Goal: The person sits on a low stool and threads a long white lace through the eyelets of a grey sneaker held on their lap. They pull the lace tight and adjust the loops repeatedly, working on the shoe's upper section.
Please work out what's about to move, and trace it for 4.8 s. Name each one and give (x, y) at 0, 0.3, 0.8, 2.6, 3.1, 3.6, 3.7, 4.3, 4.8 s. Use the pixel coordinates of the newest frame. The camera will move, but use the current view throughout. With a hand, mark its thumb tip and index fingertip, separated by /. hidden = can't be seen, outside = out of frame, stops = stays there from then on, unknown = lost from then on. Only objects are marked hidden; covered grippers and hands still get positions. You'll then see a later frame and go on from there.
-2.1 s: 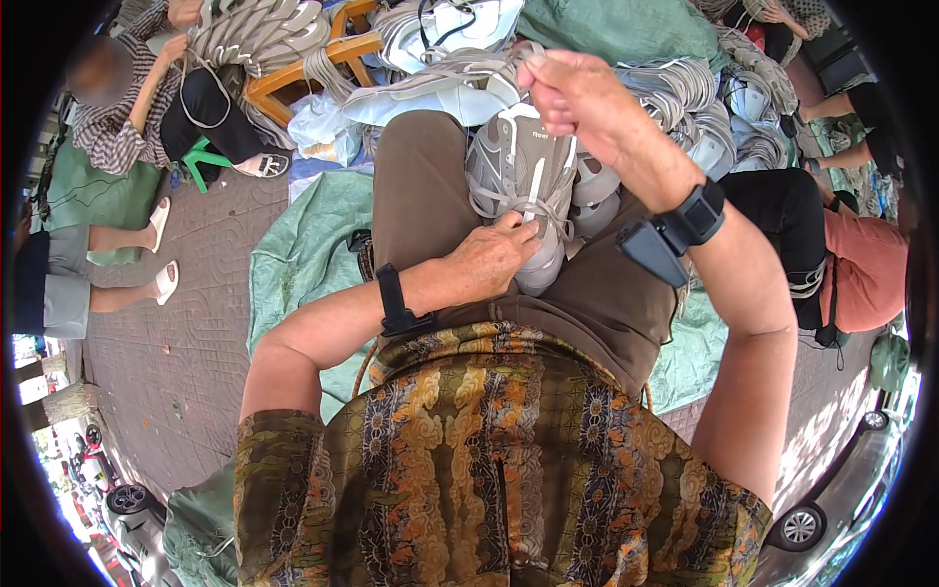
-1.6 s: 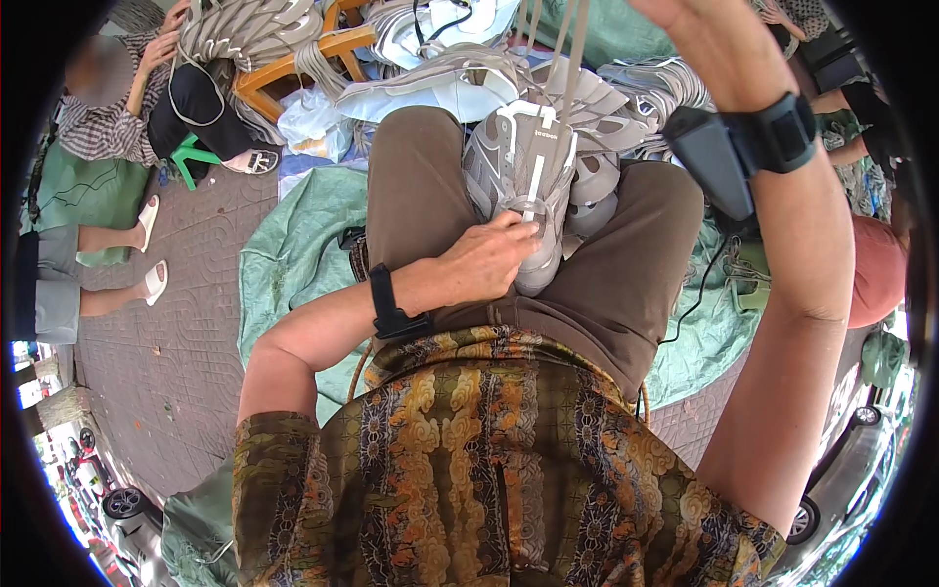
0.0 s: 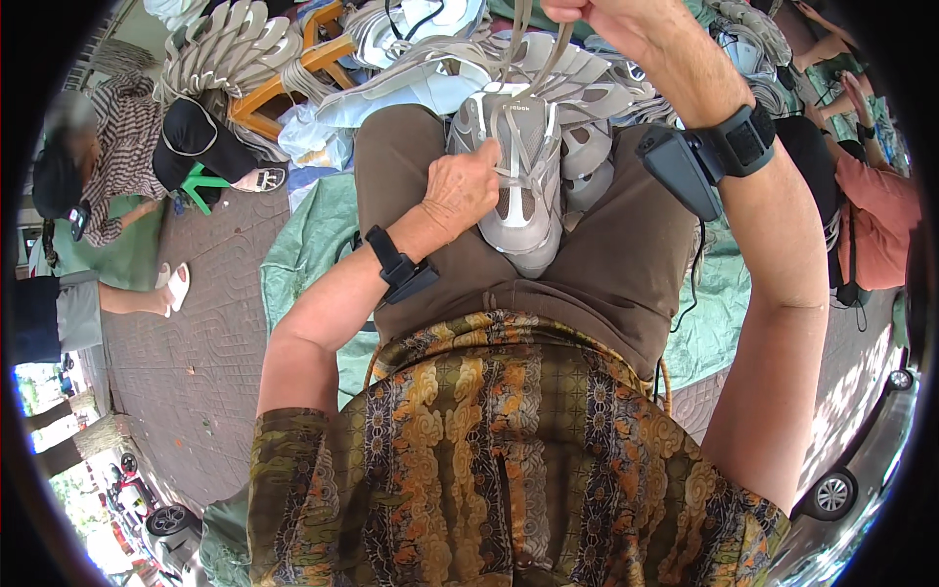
long pale shoelace: (531, 85) (536, 84) (547, 86) (559, 90) (517, 72) (523, 81) (516, 86) (553, 102) (519, 1)
left hand: (489, 173)/(488, 160) (506, 185)/(517, 171) (523, 195)/(525, 186) (507, 244)/(528, 220) (514, 234)/(516, 226) (498, 195)/(512, 194) (479, 171)/(494, 170) (532, 138)/(545, 136) (448, 51)/(459, 55)

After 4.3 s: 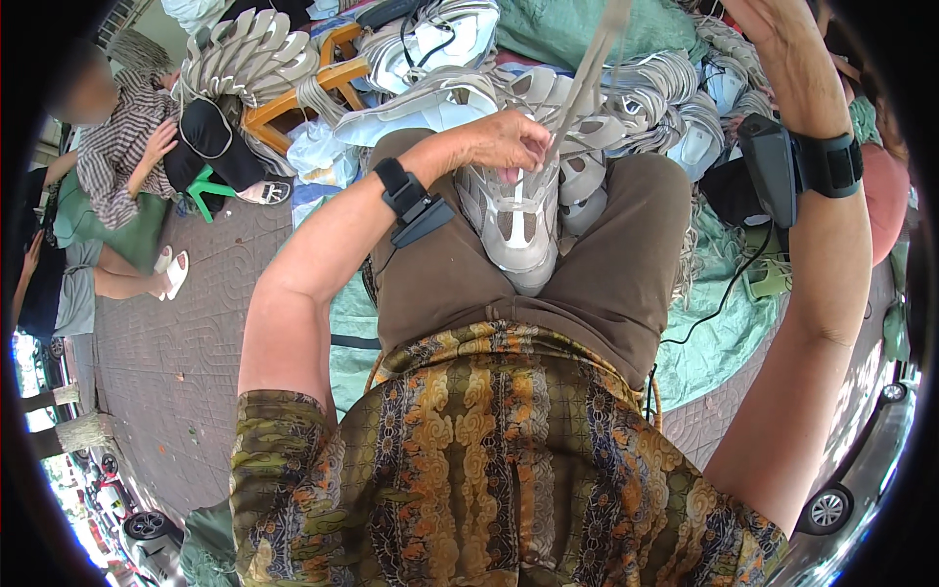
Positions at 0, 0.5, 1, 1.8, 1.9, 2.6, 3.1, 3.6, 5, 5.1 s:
long pale shoelace: (560, 129) (534, 37) (526, 187) (518, 185) (518, 186) (518, 188) (516, 197) (516, 204) (513, 194) (514, 194)
left hand: (537, 163)/(548, 162) (468, 78)/(477, 83) (261, 101)/(270, 92) (463, 195)/(474, 181) (465, 193)/(473, 183) (327, 172)/(334, 164) (206, 236)/(207, 228) (159, 292)/(159, 288) (308, 180)/(312, 175) (383, 161)/(388, 155)

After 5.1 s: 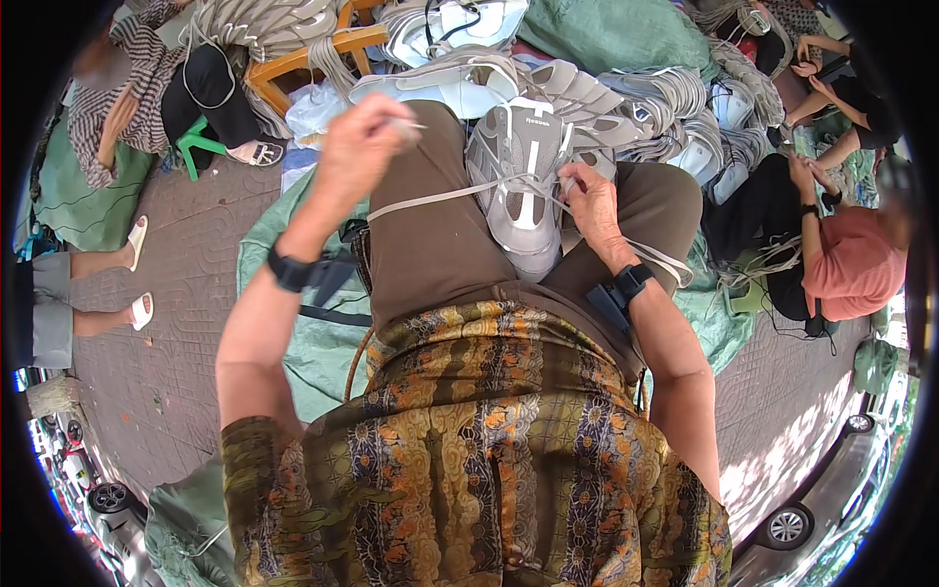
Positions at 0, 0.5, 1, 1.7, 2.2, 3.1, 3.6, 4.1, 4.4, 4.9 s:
grey sneaker upper: (525, 186) (524, 188) (524, 188) (524, 188) (523, 188) (524, 186) (528, 196) (532, 184) (537, 186) (544, 176)
long pale shoelace: (525, 181) (522, 182) (523, 182) (522, 183) (522, 182) (528, 187) (527, 192) (536, 187) (552, 192) (578, 191)
left hand: (401, 129)/(408, 124) (480, 166)/(488, 162) (489, 168)/(492, 164) (495, 171)/(502, 164) (492, 169)/(496, 165) (501, 167)/(508, 162) (501, 173)/(501, 169) (509, 177)/(506, 172) (520, 177)/(518, 170) (557, 160)/(553, 155)
right hand: (564, 181)/(561, 176) (565, 182)/(561, 178) (564, 186)/(558, 175) (562, 186)/(556, 172) (559, 185)/(554, 170) (573, 171)/(566, 156) (559, 183)/(553, 179) (558, 190)/(557, 180) (558, 181)/(564, 179) (553, 170)/(557, 163)

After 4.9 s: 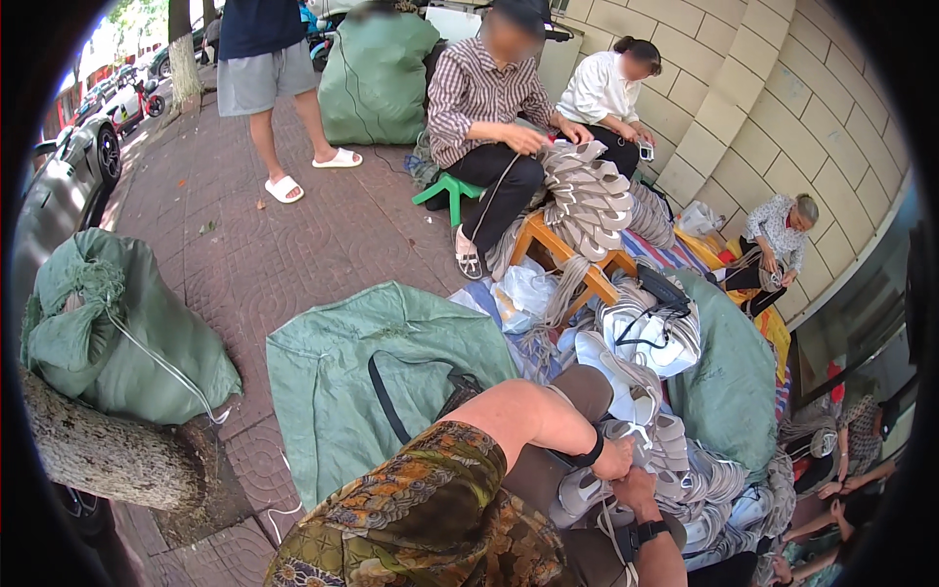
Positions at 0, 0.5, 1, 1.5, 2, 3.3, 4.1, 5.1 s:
grey sneaker upper: (599, 477) (593, 483) (596, 472) (631, 472) (589, 472) stops
long pale shoelace: (607, 502) (597, 501) (577, 458) (624, 473) (594, 472) (596, 462) (597, 457) (585, 444)
left hand: (613, 474)/(612, 469) (595, 468)/(596, 464) (581, 500)/(581, 498) (623, 542)/(626, 543) (587, 452)/(589, 443) (591, 417)/(588, 412) (561, 352)/(559, 347) (489, 232)/(485, 229)
right hand: (612, 479)/(616, 476) (621, 467)/(621, 469) (625, 446)/(616, 453) (660, 433)/(655, 432) (584, 507)/(589, 503) (581, 507)/(584, 503) (622, 515)/(620, 512) (616, 481)/(606, 484)

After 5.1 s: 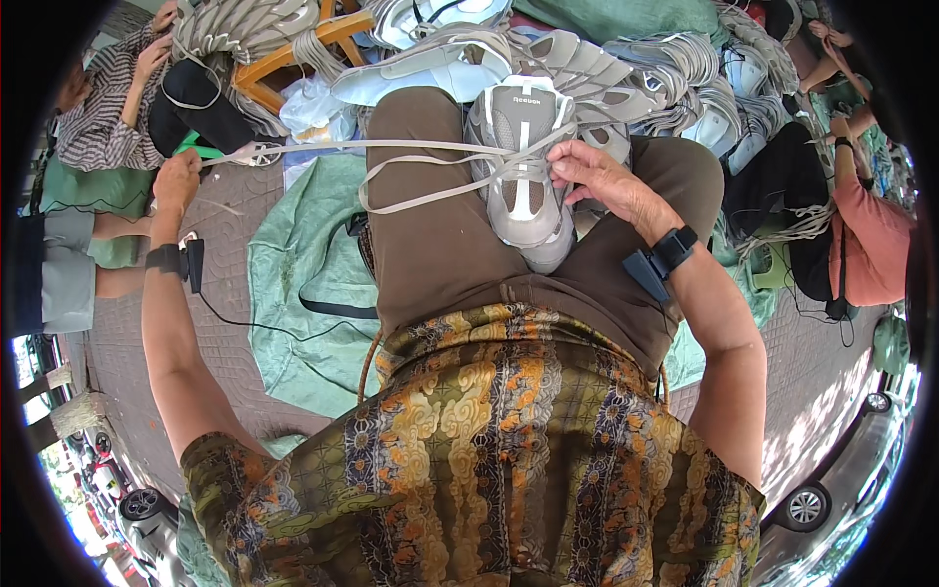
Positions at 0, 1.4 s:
long pale shoelace: (484, 154) (530, 152)
left hand: (199, 156)/(198, 157) (460, 156)/(468, 148)
right hand: (559, 155)/(555, 167) (619, 142)/(619, 137)

